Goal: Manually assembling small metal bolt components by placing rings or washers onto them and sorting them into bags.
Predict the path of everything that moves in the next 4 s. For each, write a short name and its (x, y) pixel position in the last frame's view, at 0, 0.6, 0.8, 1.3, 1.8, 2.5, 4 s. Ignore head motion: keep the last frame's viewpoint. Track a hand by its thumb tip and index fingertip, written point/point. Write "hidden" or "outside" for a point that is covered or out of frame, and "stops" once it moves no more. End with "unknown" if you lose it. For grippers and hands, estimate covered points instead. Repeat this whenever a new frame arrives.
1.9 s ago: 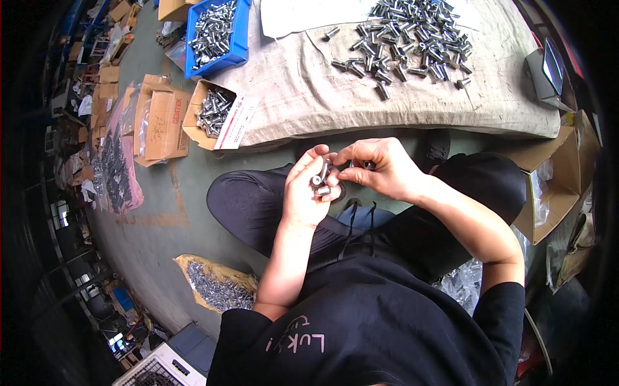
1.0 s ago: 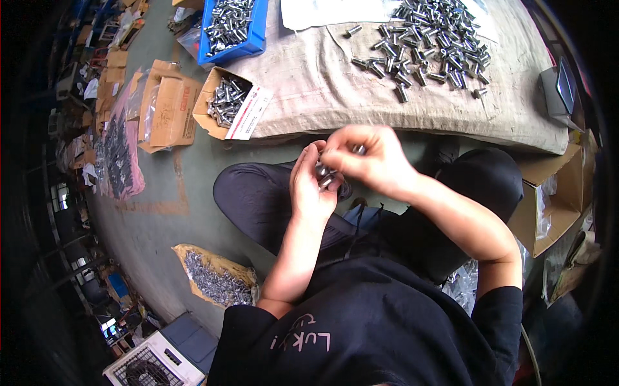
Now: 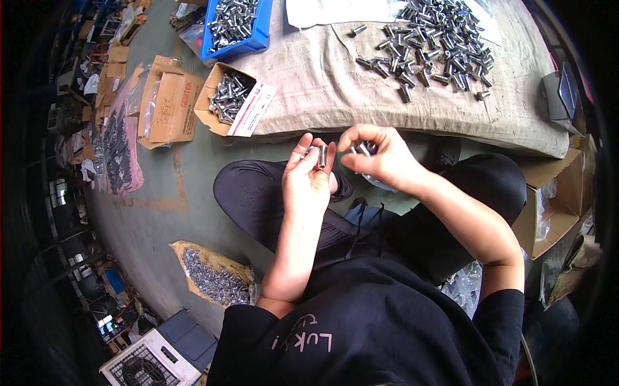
handful of steel bolts: (362, 150) (370, 139) (368, 143) (353, 159) (352, 152) (336, 162) (334, 169)
left hand: (312, 149)/(309, 136) (325, 167)/(328, 140) (321, 157)/(327, 140) (316, 163)/(325, 140) (295, 150)/(328, 138) (293, 149)/(327, 131) (327, 138)/(342, 143)
right hand: (346, 159)/(343, 152) (365, 120)/(363, 126) (354, 146)/(352, 142) (347, 166)/(339, 156) (343, 162)/(342, 152) (330, 168)/(329, 154) (368, 120)/(358, 121)

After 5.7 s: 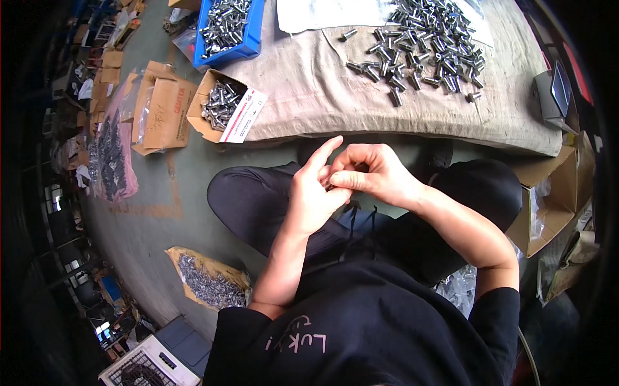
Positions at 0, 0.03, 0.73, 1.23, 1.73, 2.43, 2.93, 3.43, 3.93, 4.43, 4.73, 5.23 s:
handful of steel bolts: (329, 183) (329, 183) (323, 182) (323, 181) (326, 175) (335, 173) (328, 177) (319, 185) (324, 184) (336, 161) stops
left hand: (351, 180)/(339, 143) (352, 181)/(340, 143) (331, 170)/(333, 153) (319, 159)/(332, 145) (308, 155)/(318, 139) (318, 153)/(328, 138) (328, 162)/(331, 149) (310, 156)/(321, 136) (315, 155)/(327, 147) (330, 169)/(326, 148) (328, 168)/(323, 146) (325, 165)/(324, 145)
right hand: (341, 169)/(340, 173) (334, 179)/(334, 177) (347, 166)/(341, 152) (352, 151)/(354, 156) (337, 173)/(342, 159) (343, 156)/(342, 148) (348, 159)/(343, 148) (367, 137)/(358, 141) (349, 161)/(342, 153) stops

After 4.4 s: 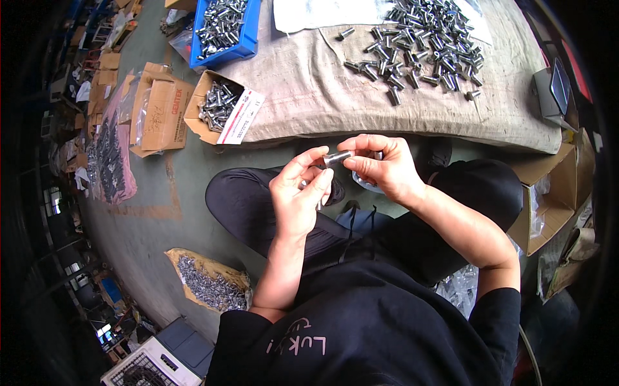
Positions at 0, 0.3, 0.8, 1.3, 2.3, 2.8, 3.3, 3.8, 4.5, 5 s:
handful of steel bolts: (334, 162) (334, 162) (333, 159) (222, 38) (339, 152) (343, 153) (371, 161) (365, 159) (369, 161) (374, 154)
left hand: (328, 170)/(323, 149) (326, 170)/(320, 147) (322, 166)/(321, 146) (208, 28)/(227, 23) (319, 144)/(332, 141) (329, 155)/(326, 139) (315, 147)/(327, 137) (302, 145)/(317, 136) (326, 167)/(323, 146) (312, 146)/(318, 136)
right hand: (348, 163)/(341, 150) (346, 163)/(341, 151) (347, 163)/(340, 149) (354, 140)/(351, 136) (356, 152)/(349, 140) (354, 157)/(348, 143) (365, 142)/(364, 145) (347, 168)/(343, 158) (348, 168)/(344, 152) (352, 158)/(348, 145)

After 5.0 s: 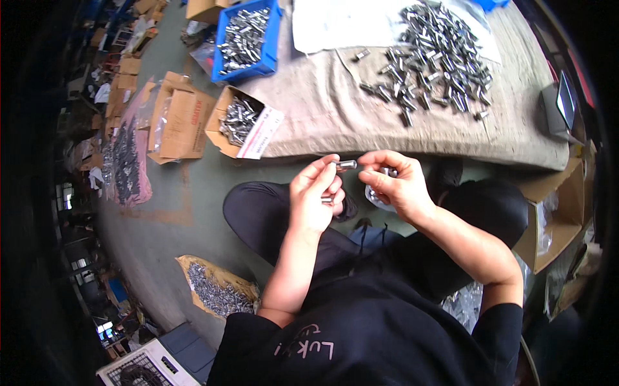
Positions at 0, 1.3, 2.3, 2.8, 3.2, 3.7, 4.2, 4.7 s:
handful of steel bolts: (385, 173) (387, 171) (381, 176) (396, 175) (391, 186) hidden hidden hidden
clear plastic bag of bolts: (380, 196) (380, 196) (380, 196) (380, 196) (380, 196) (380, 196) (388, 184) (419, 184)
left hand: (328, 164)/(333, 154) (339, 167)/(355, 161) (344, 181)/(331, 157) (351, 181)/(335, 156) (353, 187)/(351, 177) (356, 183)/(350, 173) (367, 194)/(370, 183) (376, 187)/(385, 187)
right hand: (364, 177)/(361, 164) (374, 166)/(366, 158) (366, 179)/(357, 166) (392, 155)/(389, 161) (385, 182)/(386, 181) (419, 171)/(419, 169) (410, 182)/(414, 175) (427, 208)/(425, 204)

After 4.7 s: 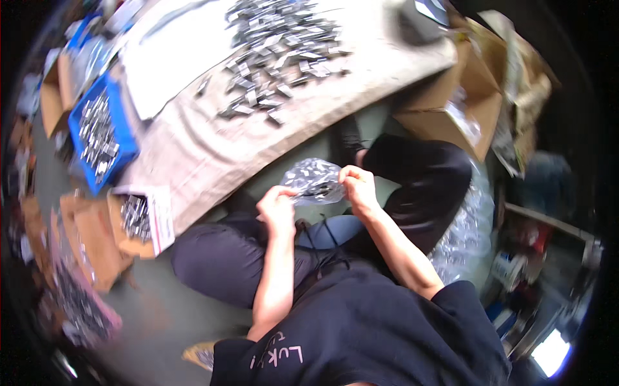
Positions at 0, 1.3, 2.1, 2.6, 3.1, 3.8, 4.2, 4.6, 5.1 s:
clear plastic bag of bolts: (314, 181) (453, 327) (404, 301) (406, 300) (395, 295) (405, 296) hidden hidden hidden
left hand: (284, 196)/(291, 191) outside outside outside (250, 6)/(253, 2) (251, 66)/(255, 59) (247, 105)/(248, 98) (228, 136)/(233, 127) (268, 15)/(257, 1)
right hand: (341, 182)/(336, 181) (445, 340)/(447, 339) (385, 306)/(385, 304) (398, 306)/(396, 304) (394, 308)/(393, 304) (391, 298)/(392, 297) (448, 247)/(450, 242) (339, 160)/(336, 146) (299, 156)/(291, 150)

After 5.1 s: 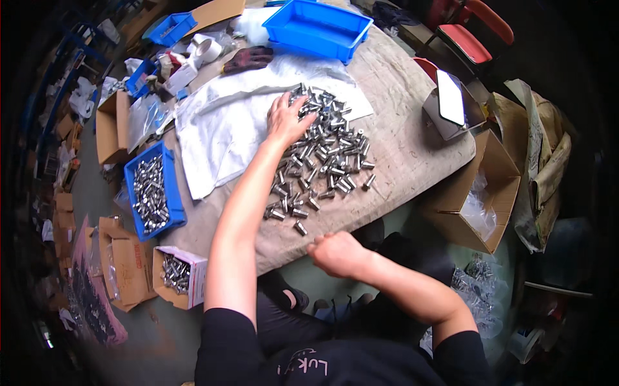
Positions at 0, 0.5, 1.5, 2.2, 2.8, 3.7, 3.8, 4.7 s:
empty clear plastic bag: hidden hidden (493, 189) (354, 288) (318, 288) (316, 282) (323, 280) (332, 287)
left hand: (312, 117)/(304, 99) (313, 123)/(312, 114) (355, 191)/(353, 164) (313, 296)/(306, 266) (266, 291)/(265, 283) (276, 296)/(279, 286) (293, 298)/(294, 287) (332, 299)/(320, 284)
right hand: (324, 257)/(319, 250) (348, 239)/(348, 229) (522, 220)/(518, 223) (378, 245)/(364, 251) (356, 246)/(355, 255) (329, 296)/(343, 278) (309, 318)/(321, 290) (340, 289)/(349, 292)

